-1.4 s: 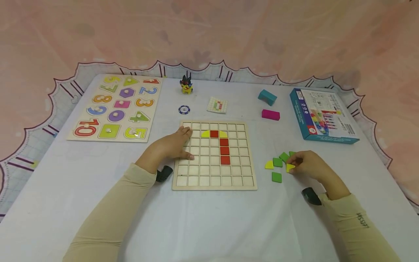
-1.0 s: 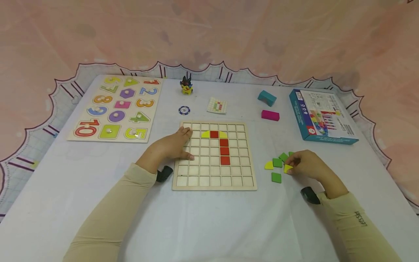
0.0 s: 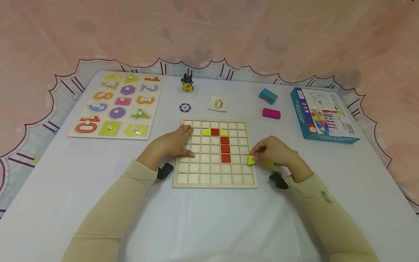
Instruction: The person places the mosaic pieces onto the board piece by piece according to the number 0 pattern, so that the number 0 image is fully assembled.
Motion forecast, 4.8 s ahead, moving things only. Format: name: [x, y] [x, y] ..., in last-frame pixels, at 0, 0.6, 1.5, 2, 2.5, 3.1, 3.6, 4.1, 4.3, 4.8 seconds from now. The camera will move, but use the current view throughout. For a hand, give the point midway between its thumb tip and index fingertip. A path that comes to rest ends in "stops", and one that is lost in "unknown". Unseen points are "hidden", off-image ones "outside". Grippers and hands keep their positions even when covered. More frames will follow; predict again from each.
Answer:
yellow quarter-circle tile: [251, 160] [230, 167] [225, 168] stops
green square tile: [278, 161] [278, 161] [278, 161] [278, 161] [278, 161] [278, 161] [278, 161] [277, 161] [276, 160] [264, 158]
right hand: [247, 157] [226, 164] [220, 166] [239, 156] [262, 154] [271, 159] [270, 161] [270, 159] [270, 158] [259, 154]

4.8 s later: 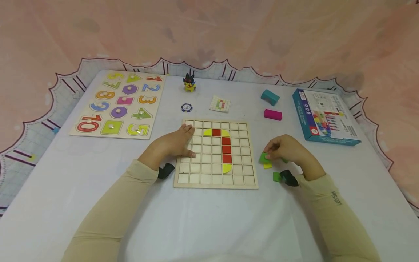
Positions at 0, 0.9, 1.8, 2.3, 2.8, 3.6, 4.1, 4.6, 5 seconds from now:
green square tile: [265, 159] [220, 164] [217, 169] stops
yellow quarter-circle tile: [268, 166] [268, 166] [268, 166] [268, 166] [268, 165] [268, 165] [266, 166] [262, 157] [247, 158]
right hand: [260, 155] [215, 161] [215, 164] [245, 159] [264, 160] [262, 165] [262, 162] [257, 154] [240, 152]

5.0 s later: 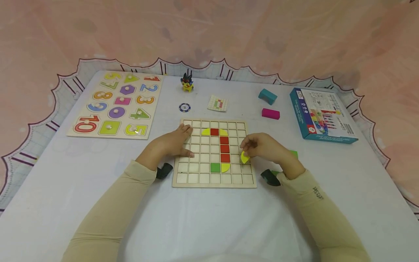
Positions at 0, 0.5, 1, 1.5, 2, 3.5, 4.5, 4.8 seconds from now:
yellow quarter-circle tile: [245, 157] [217, 160] [205, 167] stops
green square tile: [275, 173] [275, 173] [275, 173] [275, 173] [275, 173] [276, 175] [274, 174] [267, 168]
right hand: [238, 151] [209, 155] [197, 163] [196, 165] [200, 167] [267, 170] [267, 172] [261, 164]

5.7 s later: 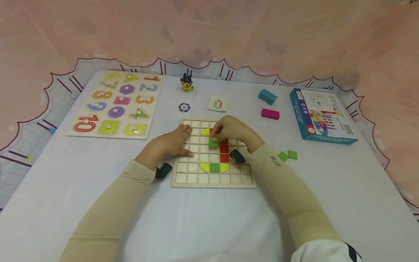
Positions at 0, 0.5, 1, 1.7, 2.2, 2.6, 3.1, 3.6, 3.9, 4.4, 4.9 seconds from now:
green square tile: [213, 142] [204, 140] stops
green square tile: [293, 155] [293, 155] [293, 155] [293, 155] [294, 156] [291, 157] [284, 151] [258, 142] [235, 144] [210, 146] [205, 149]
right hand: [207, 139] [198, 136] [202, 135] [260, 143] [284, 156] [285, 156] [280, 148] [253, 140] [230, 141] [204, 144] [199, 147]

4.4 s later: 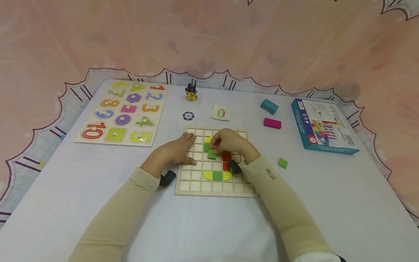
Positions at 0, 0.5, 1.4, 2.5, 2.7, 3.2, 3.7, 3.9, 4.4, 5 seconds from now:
green square tile: [283, 163] [283, 163] hidden [283, 162] [282, 162] [275, 158] [245, 156] [228, 156] [209, 164] hidden
right hand: [207, 151] [202, 154] [243, 152] [275, 161] [276, 160] [270, 155] [239, 151] [223, 154] [203, 159] unknown

